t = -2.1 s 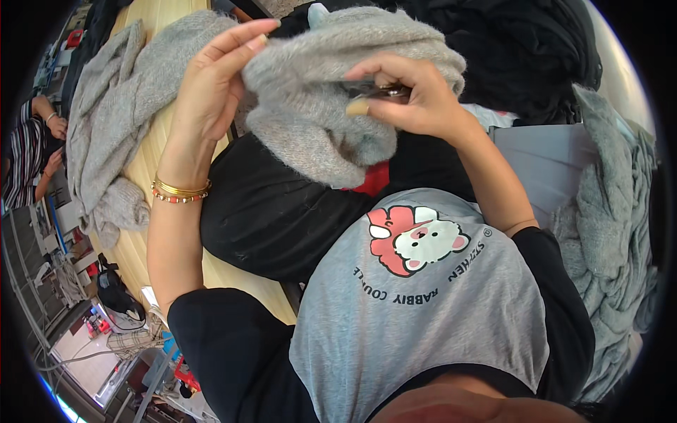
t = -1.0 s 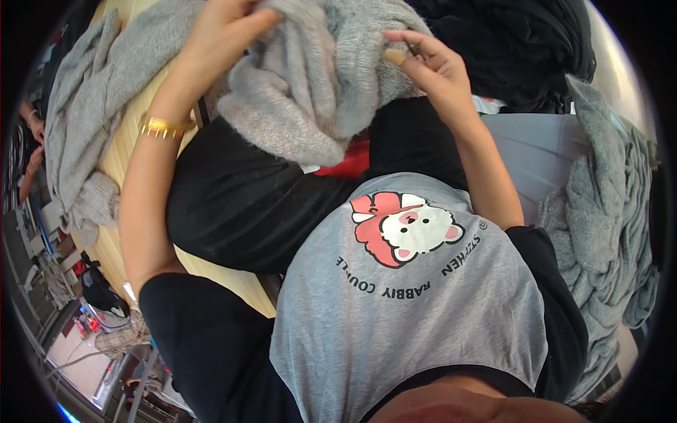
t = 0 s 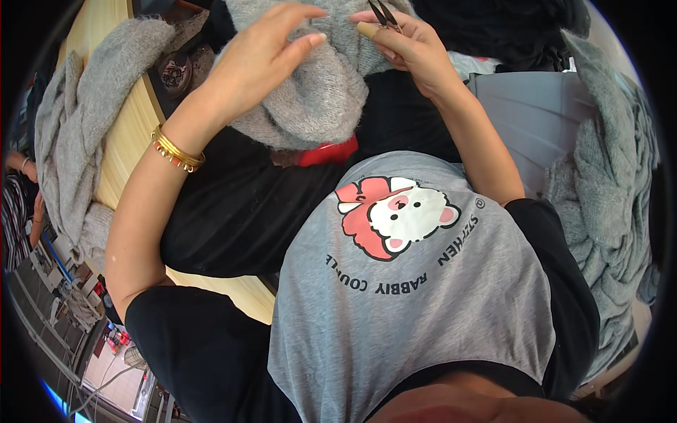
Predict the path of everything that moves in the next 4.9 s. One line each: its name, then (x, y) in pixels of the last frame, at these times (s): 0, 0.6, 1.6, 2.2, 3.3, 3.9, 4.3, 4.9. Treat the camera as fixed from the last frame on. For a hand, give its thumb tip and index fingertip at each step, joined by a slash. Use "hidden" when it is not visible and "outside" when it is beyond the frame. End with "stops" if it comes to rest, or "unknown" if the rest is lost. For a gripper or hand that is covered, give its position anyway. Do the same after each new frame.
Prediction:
grey fuzzy cardigan with jeweled buttons: (315, 79) (301, 86) (326, 57) (316, 61) (330, 68) (331, 56) (320, 66) (315, 64)
black thread snips: (386, 18) (354, 39) outside outside (480, 3) (458, 3) (400, 19) (360, 5)
left hand: (314, 43)/(313, 24) (274, 63)/(283, 48) (263, 50)/(272, 13) (254, 35)/(259, 40) (298, 49)/(307, 32) (281, 8)/outside (285, 6)/outside (285, 4)/outside
right hand: (367, 28)/(355, 20) (342, 57)/(335, 62) (451, 6)/outside (474, 3)/(461, 3) (470, 8)/(464, 16) (451, 10)/(441, 7) (390, 37)/outside (365, 31)/outside

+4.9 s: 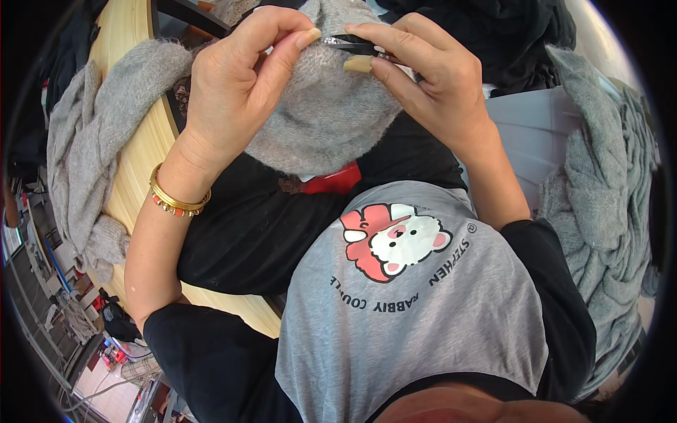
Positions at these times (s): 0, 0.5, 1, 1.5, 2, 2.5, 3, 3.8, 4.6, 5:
grey fuzzy cardigan with jeweled buttons: (323, 97) (321, 99) (320, 104) (307, 106) (305, 103) (305, 105) (306, 103) (307, 102) (309, 101) (318, 102)
black thread snips: (360, 45) (354, 47) (352, 58) (372, 37) (365, 50) (374, 45) (374, 39) (369, 36) (369, 37) (360, 51)
left hand: (298, 43)/(308, 26) (312, 31)/(315, 27) (321, 34)/(323, 29) (288, 4)/(300, 8) (267, 14)/(291, 17) (289, 78)/(304, 61) (291, 78)/(301, 69) (280, 58)/(297, 57) (292, 54)/(299, 59) (303, 45)/(306, 51)
right hand: (365, 68)/(360, 25) (359, 57)/(363, 32) (359, 66)/(357, 43) (350, 62)/(344, 34) (328, 78)/(323, 68) (340, 69)/(333, 62) (344, 62)/(338, 57) (347, 57)/(339, 55) (356, 53)/(345, 54) (341, 74)/(330, 71)

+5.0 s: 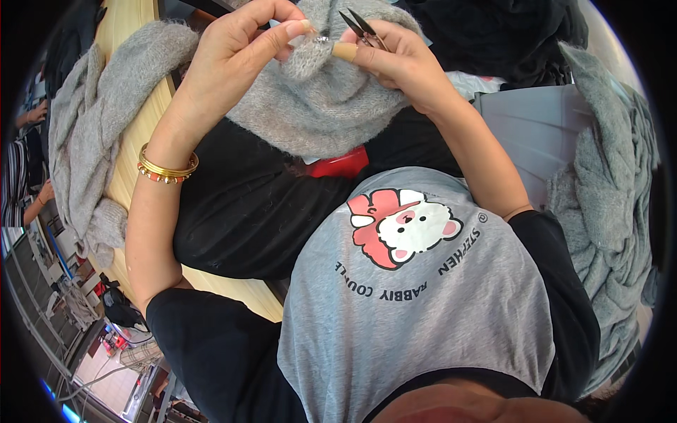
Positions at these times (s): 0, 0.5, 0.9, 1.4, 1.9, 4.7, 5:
grey fuzzy cardigan with jeweled buttons: (323, 85) (314, 91) (313, 91) (316, 90) (318, 91) (82, 183) (88, 164)
black thread snips: (366, 33) (351, 52) (347, 50) (349, 49) (351, 65) (442, 86) (604, 114)
left hand: (306, 26)/(310, 33) (292, 20)/(287, 29) (305, 24)/(299, 32) (300, 20)/(295, 29) (280, 30)/(279, 17) (194, 37)/(215, 26) outside
right hand: (347, 56)/(335, 53) (337, 73)/(324, 45) (337, 65)/(323, 41) (341, 65)/(327, 41) (351, 73)/(334, 54) (456, 54)/(443, 48) (592, 101)/(594, 88)

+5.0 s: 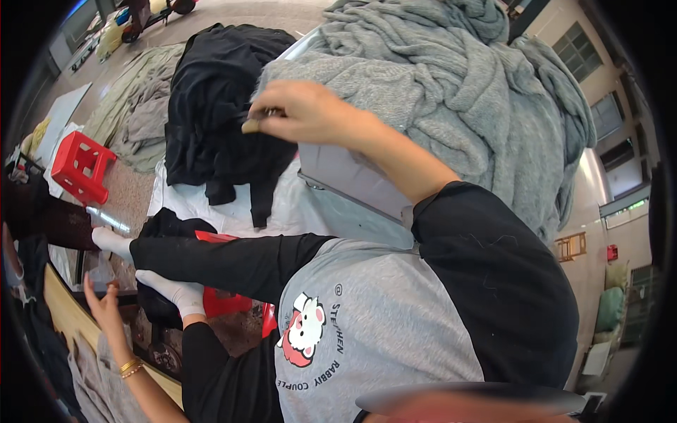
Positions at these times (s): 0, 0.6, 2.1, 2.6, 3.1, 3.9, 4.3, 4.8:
black thread snips: (271, 112) hidden hidden hidden hidden (237, 197) (245, 184) (255, 170)
grey fuzzy cardigan with jeweled buttons: hidden (544, 79) hidden hidden (216, 369) (233, 306) (225, 302) (222, 307)
left hand: (127, 280)/(118, 260) (196, 304)/(173, 270) (106, 350)/(55, 338) (158, 388)/(119, 397) outside (268, 267)/(265, 256) (284, 229)/(275, 230) (268, 218)/(267, 218)
right hand: (253, 131)/(253, 117) (527, 36)/(540, 32) unknown

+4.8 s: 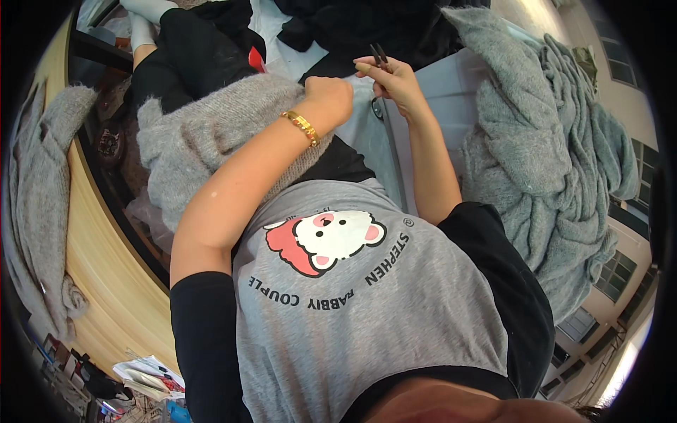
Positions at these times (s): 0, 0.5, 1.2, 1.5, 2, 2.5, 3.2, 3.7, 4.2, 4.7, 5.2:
black thread snips: (381, 59) (445, 7) (250, 121) (223, 152) (198, 188) (183, 201) (173, 192) (175, 190) (176, 190) (176, 188) hidden
grey fuzzy cardigan with jeweled buttons: (212, 137) (208, 148) (210, 176) (214, 173) (206, 172) (187, 183) (181, 174) (183, 171) (180, 175) (180, 172) (214, 176)
right hand: (360, 66)/(356, 63) (404, 11)/(399, 4) (246, 139)/(226, 137) (222, 170)/(203, 167) (205, 197)/(183, 185) (198, 200)/(167, 200) (195, 187)/(160, 189) (197, 185)/(162, 187) (192, 187)/(163, 188) (192, 186)/(163, 184) (194, 163)/(184, 147)

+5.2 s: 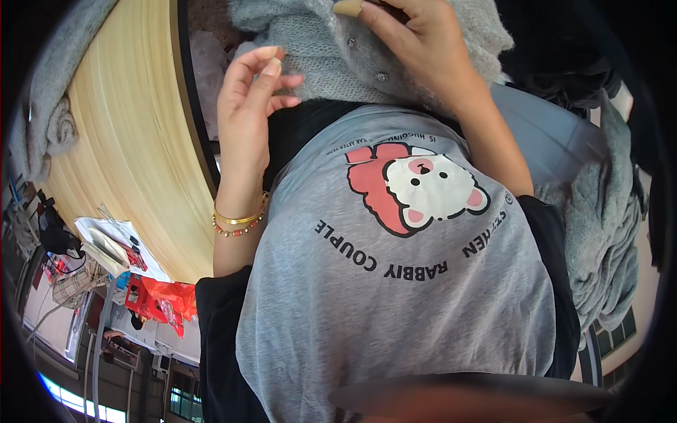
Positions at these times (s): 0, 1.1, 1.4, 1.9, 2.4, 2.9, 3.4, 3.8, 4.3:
black thread snips: hidden (375, 16) (395, 16) (418, 30) (402, 52) (368, 56) hidden hidden hidden
grey fuzzy cardigan with jeweled buttons: (365, 48) (380, 62) (379, 57) (384, 59) (400, 54) (390, 56) (387, 63) (393, 64) (401, 65)
left hand: (266, 61)/(279, 51) (315, 68)/(314, 53) (336, 72)/(320, 64) (327, 69)/(323, 68) (321, 54)/(328, 47) (322, 59)/(326, 54) (315, 59)/(314, 49) (368, 80)/(372, 60) (374, 75)/(392, 66)
right hand: (353, 18)/outside (350, 32)/(349, 16) (371, 28)/(366, 13) (393, 34)/(391, 20) (424, 86)/(428, 49) (386, 68)/(380, 44) (423, 34)/(416, 9) (457, 37)/(451, 18) (453, 51)/(449, 35)

